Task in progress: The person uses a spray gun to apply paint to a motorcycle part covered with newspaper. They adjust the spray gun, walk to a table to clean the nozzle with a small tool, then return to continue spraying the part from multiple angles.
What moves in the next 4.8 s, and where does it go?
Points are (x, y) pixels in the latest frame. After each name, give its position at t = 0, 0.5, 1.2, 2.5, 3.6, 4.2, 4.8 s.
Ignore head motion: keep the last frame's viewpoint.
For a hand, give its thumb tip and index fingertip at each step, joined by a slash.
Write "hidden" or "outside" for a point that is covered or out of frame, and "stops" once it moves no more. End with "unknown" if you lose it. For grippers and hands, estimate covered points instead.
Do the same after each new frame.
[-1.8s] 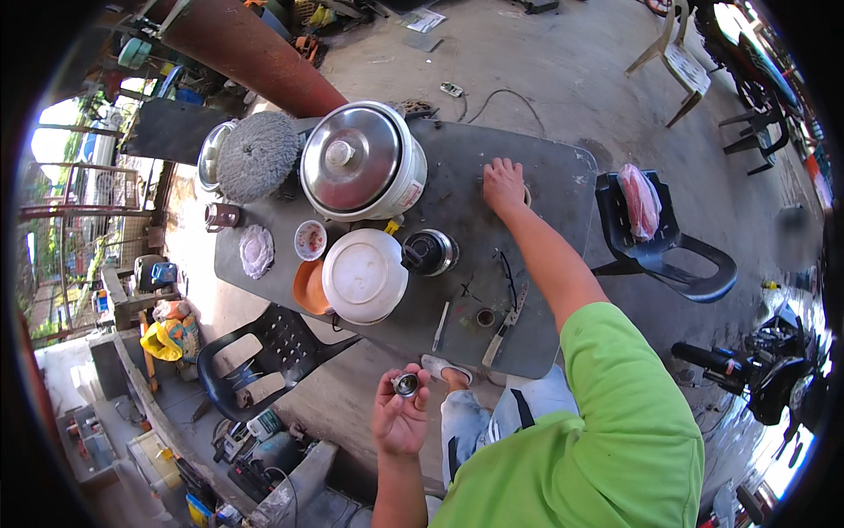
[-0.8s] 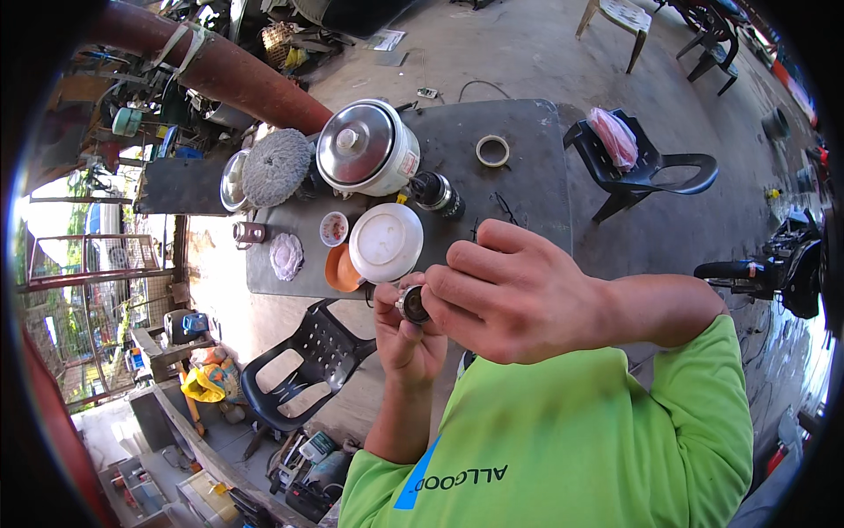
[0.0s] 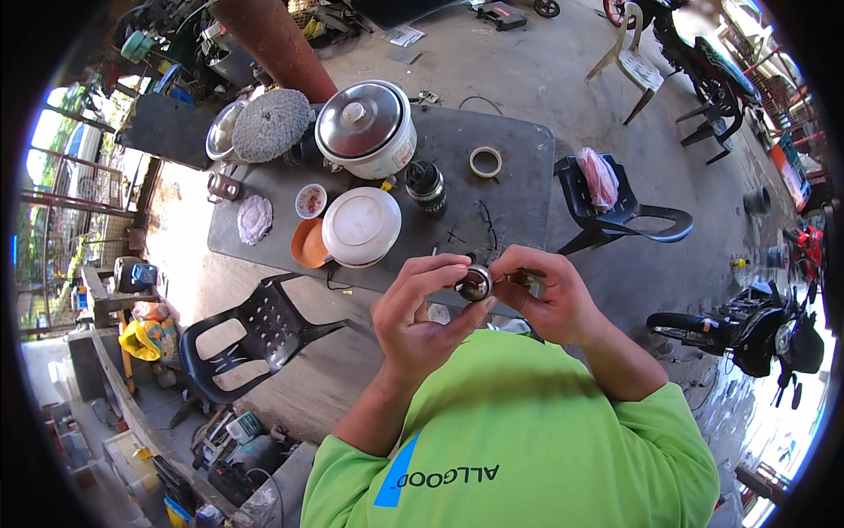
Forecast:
round metal spray gun nozzle cap: (473, 282) (486, 280) (471, 266) (458, 276) (451, 274) (466, 277) (460, 279)
small thin metal pick tool: (524, 276) hidden hidden (504, 292) (502, 298) (504, 292) (516, 292)
left hand: (484, 303)/(460, 266) (499, 301)/(473, 269) (448, 277)/(458, 258) (433, 287)/(440, 271) (430, 288)/(442, 273) (444, 285)/(454, 274) (435, 286)/(450, 268)
right hand: (496, 288)/(489, 278) (505, 286)/(495, 275) (505, 279)/(490, 270) (506, 317)/(497, 284) (489, 310)/(483, 285) (500, 315)/(504, 304) (509, 308)/(508, 289)

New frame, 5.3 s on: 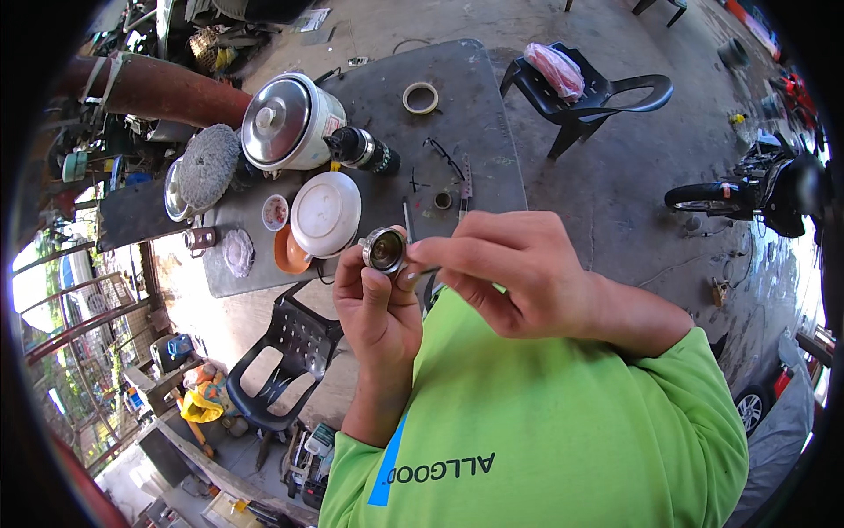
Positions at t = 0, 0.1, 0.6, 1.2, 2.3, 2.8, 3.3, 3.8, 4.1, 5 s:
round metal spray gun nozzle cap: (385, 249) (386, 252) (397, 253) (409, 240) (415, 250) (406, 242) (428, 247) (450, 244) (395, 234) (354, 291)
small thin metal pick tool: (427, 271) (416, 296) (449, 274) (493, 244) (479, 308) (540, 234) (500, 306) (492, 240) (509, 198) (487, 195)
left hand: (354, 278)/(366, 240) (361, 282)/(365, 236) (388, 281)/(384, 259) (389, 261)/(389, 252) (437, 270)/(397, 275) (411, 262)/(379, 260) (448, 278)/(400, 244) (454, 265)/(436, 248) (384, 249)/(384, 223) (334, 310)/(340, 274)
right hand: (449, 276)/(420, 245) (440, 297)/(396, 249) (432, 309)/(401, 256) (491, 243)/(497, 244) (468, 292)/(418, 246) (487, 252)/(495, 237) (483, 279)/(442, 242) (473, 261)/(455, 256) (493, 213)/(499, 197) (473, 238)/(476, 228)

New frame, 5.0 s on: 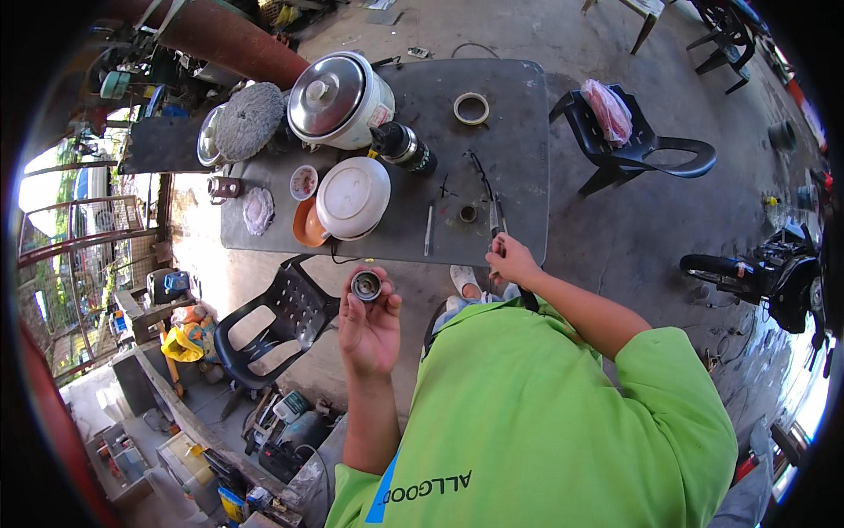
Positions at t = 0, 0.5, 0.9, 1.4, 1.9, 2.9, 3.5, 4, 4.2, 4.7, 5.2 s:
round metal spray gun nozzle cap: (367, 285) (360, 272) (363, 272) (384, 279) (408, 277) (368, 264) (356, 253) (401, 247) (406, 251) (416, 254) (423, 295)
kitchen knife with perforated blade: (496, 227) (490, 285) (480, 300) (515, 302) (540, 293) (473, 316) (511, 315) (552, 275) (546, 274) (586, 244) (572, 321)
left hand: (344, 299)/(358, 265) (332, 296)/(355, 243) (330, 294)/(360, 236) (346, 293)/(390, 247) (368, 282)/(410, 247) (340, 289)/(363, 232) (330, 271)/(355, 215) (380, 246)/(394, 221) (379, 246)/(402, 225) (397, 235)/(425, 223) (393, 320)/(414, 253)
right hand: (489, 257)/(494, 248) (548, 313)/(543, 284) (555, 333)/(534, 311) (592, 345)/(573, 317) (618, 335)/(600, 304) (529, 369)/(521, 334) (570, 352)/(556, 317) (593, 311)/(590, 279) (586, 317)/(581, 284) (612, 300)/(616, 267) (629, 332)/(631, 320)

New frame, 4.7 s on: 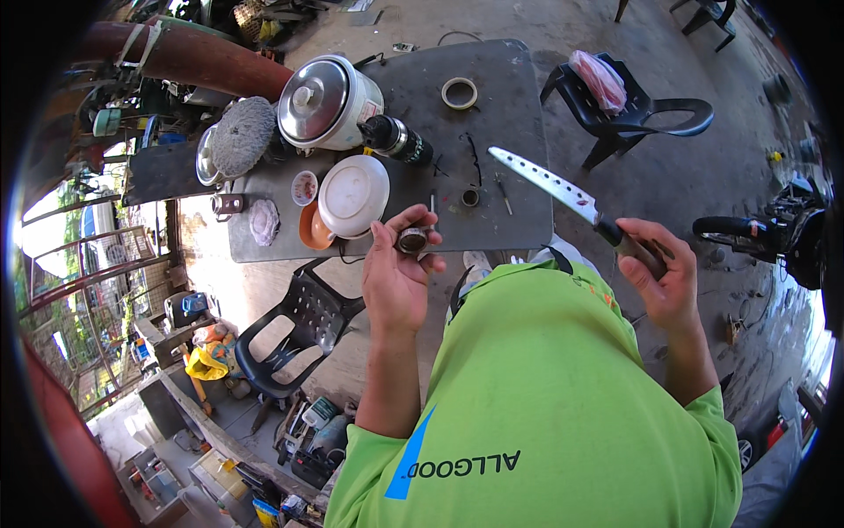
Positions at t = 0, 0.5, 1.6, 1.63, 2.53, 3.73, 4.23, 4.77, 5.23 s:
round metal spray gun nozzle cap: (411, 240) (415, 277) (426, 261) (428, 258) (479, 272) (479, 300) (475, 305) (481, 298) (482, 292)
kitchen knife with perforated blade: (580, 206) (575, 265) (597, 208) (592, 205) (527, 293) (420, 338) (456, 327) (461, 305) (470, 305)
left hand: (389, 224)/(417, 208) (387, 304)/(403, 236) (441, 297)/(414, 228) (448, 294)/(416, 227) (503, 292)/(468, 245) (510, 318)/(479, 271) (506, 317)/(474, 274) (513, 310)/(482, 265) (513, 310)/(480, 262)
right hand: (618, 263)/(617, 228) (638, 293)/(635, 279) (641, 299)/(612, 276) (635, 297)/(607, 270) (612, 262)/(579, 269) (526, 304)/(510, 292) (524, 320)/(504, 307) (534, 312)/(510, 293) (533, 312)/(511, 295)

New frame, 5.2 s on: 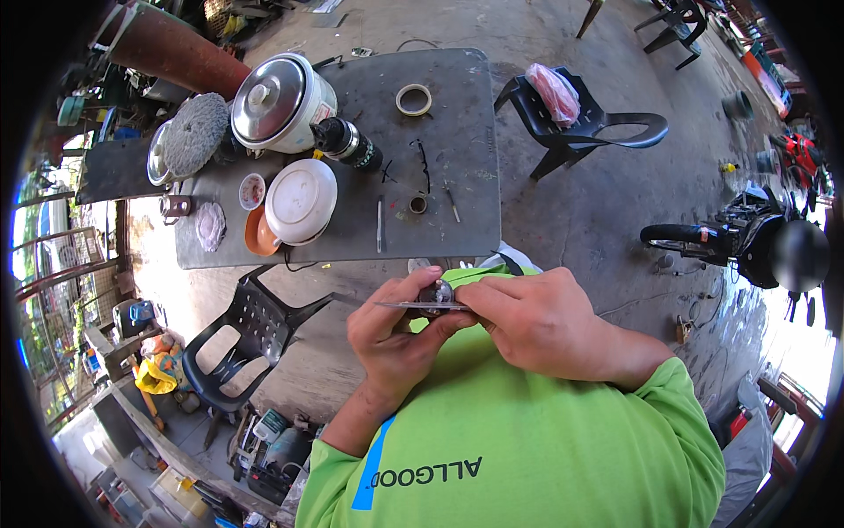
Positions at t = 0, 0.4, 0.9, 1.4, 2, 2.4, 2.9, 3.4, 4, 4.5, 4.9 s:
round metal spray gun nozzle cap: (435, 297) (437, 294) (436, 291) (439, 287) (402, 275) (385, 282) (375, 271) (383, 280) (381, 274) (428, 290) (519, 441)
kitchen knife with perforated blade: (435, 306) (435, 300) (433, 285) (436, 299) (473, 187) (438, 180) stops
left hand: (467, 315)/(433, 266) (469, 316)/(435, 261) (467, 312)/(439, 258) (470, 308)/(443, 257) (398, 265)/(393, 248) (366, 271)/(385, 258) (341, 250)/(369, 248) (343, 261)/(369, 262) (338, 251)/(369, 252) (384, 263)/(421, 266) (493, 396)/(529, 385)
right hand: (488, 317)/(466, 300) (490, 317)/(464, 299) (485, 301)/(468, 287) (494, 310)/(473, 293) (474, 195)/(479, 186) (453, 187)/(459, 202) (458, 250)/(442, 238) (424, 331)/(377, 277) (446, 288)/(454, 283) (444, 330)/(446, 296) (528, 418)/(532, 456)

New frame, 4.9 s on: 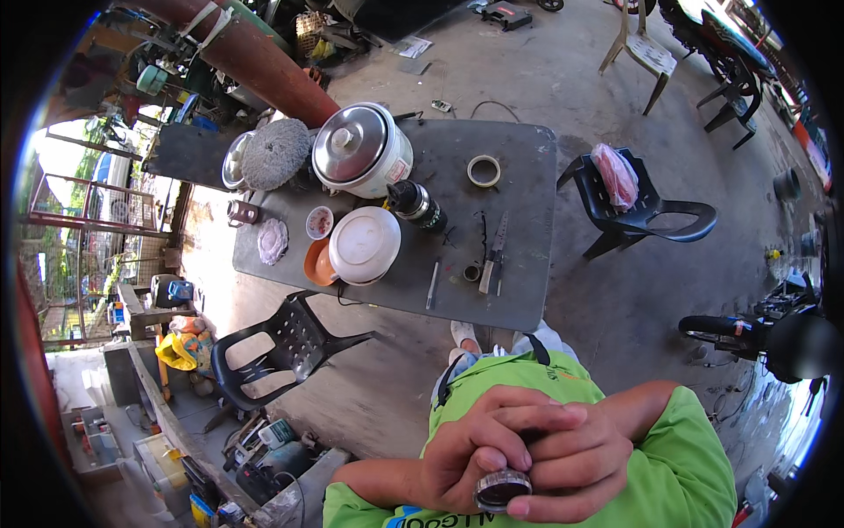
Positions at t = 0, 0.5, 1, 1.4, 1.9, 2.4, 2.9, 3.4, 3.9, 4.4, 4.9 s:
round metal spray gun nozzle cap: (502, 491) (445, 358) (384, 376) (379, 365) (396, 346) (398, 331) (405, 323) (434, 336) (416, 330) (420, 329) (434, 335)
small thin metal pick tool: (500, 281) (500, 281) (500, 281) (495, 272) (449, 352) (450, 321) (450, 330) (475, 326) (456, 328) (490, 338) (496, 340)
left hand: (491, 453)/(522, 452) (438, 359)/(436, 337) (354, 373)/(371, 371) (344, 363)/(365, 359) (358, 344)/(384, 331) (365, 334)/(384, 316) (378, 327)/(389, 309) (461, 358)/(424, 317) (447, 345)/(402, 316) (445, 332)/(397, 316) (452, 342)/(421, 315)
right hand: (515, 477)/(509, 505) (471, 387)/(457, 379) (502, 291)/(496, 284) (487, 283)/(484, 280) (424, 362)/(417, 351) (438, 334)/(427, 320) (430, 334)/(425, 322) (454, 344)/(448, 346) (459, 333)/(452, 329) (470, 340)/(446, 318) (484, 343)/(478, 338)

